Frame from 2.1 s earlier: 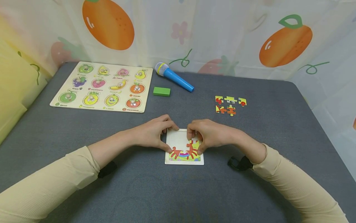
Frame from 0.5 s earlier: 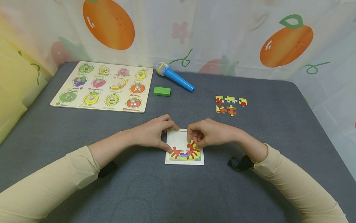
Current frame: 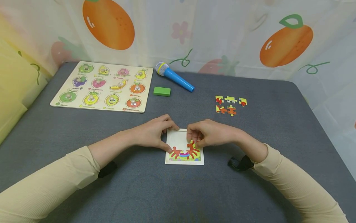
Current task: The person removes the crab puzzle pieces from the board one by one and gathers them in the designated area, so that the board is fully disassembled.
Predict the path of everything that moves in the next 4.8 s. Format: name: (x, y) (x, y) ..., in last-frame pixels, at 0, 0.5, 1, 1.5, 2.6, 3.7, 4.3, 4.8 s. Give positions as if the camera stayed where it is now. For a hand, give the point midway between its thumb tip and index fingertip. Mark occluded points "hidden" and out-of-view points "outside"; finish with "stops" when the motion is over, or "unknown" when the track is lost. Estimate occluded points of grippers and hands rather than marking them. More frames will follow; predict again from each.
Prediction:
yellow crab puzzle edge piece with red body patch: (194, 145) (194, 145) (194, 145) (200, 135) (243, 109) (242, 112) stops
right hand: (190, 144) (190, 145) (189, 144) (195, 135) (237, 105) (239, 109) (236, 106) (209, 114)

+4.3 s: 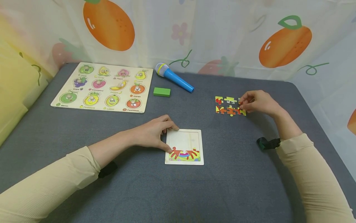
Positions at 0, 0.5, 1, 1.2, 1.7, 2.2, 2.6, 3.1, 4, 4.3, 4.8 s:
right hand: (235, 106) (209, 114) (188, 132) (182, 141) (174, 152) (175, 154) (175, 154) (175, 154) (174, 152) (173, 149) (172, 147)

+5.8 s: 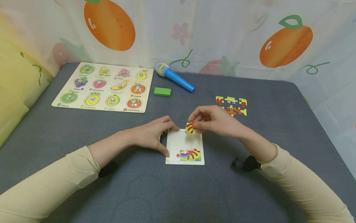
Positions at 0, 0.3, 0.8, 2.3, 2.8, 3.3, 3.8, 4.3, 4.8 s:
crab puzzle corner piece with red legs: (191, 128) (199, 121) (214, 113) (221, 120) stops
right hand: (188, 124) (198, 117) (211, 110) (218, 118) (218, 116) (210, 117) (192, 133) (182, 151) (183, 157)

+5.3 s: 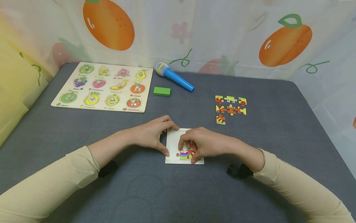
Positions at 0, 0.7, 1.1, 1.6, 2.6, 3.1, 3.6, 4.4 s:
crab puzzle piece with rainbow stripes: (185, 155) (185, 155) (185, 155) (185, 155) (186, 150) (205, 128) (222, 117) (235, 118)
right hand: (183, 157) (183, 157) (183, 157) (183, 157) (183, 145) (203, 124) (219, 113) (232, 114)

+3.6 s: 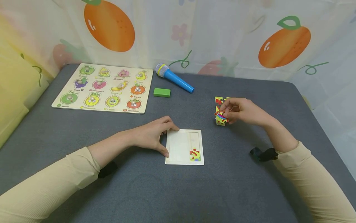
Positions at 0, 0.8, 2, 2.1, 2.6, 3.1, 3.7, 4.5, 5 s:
crab puzzle piece with rainbow stripes: (221, 118) (235, 119) (234, 124) stops
right hand: (219, 114) (231, 115) (228, 120) (228, 120) (215, 123) (196, 143) (193, 153) (193, 155) (191, 150)

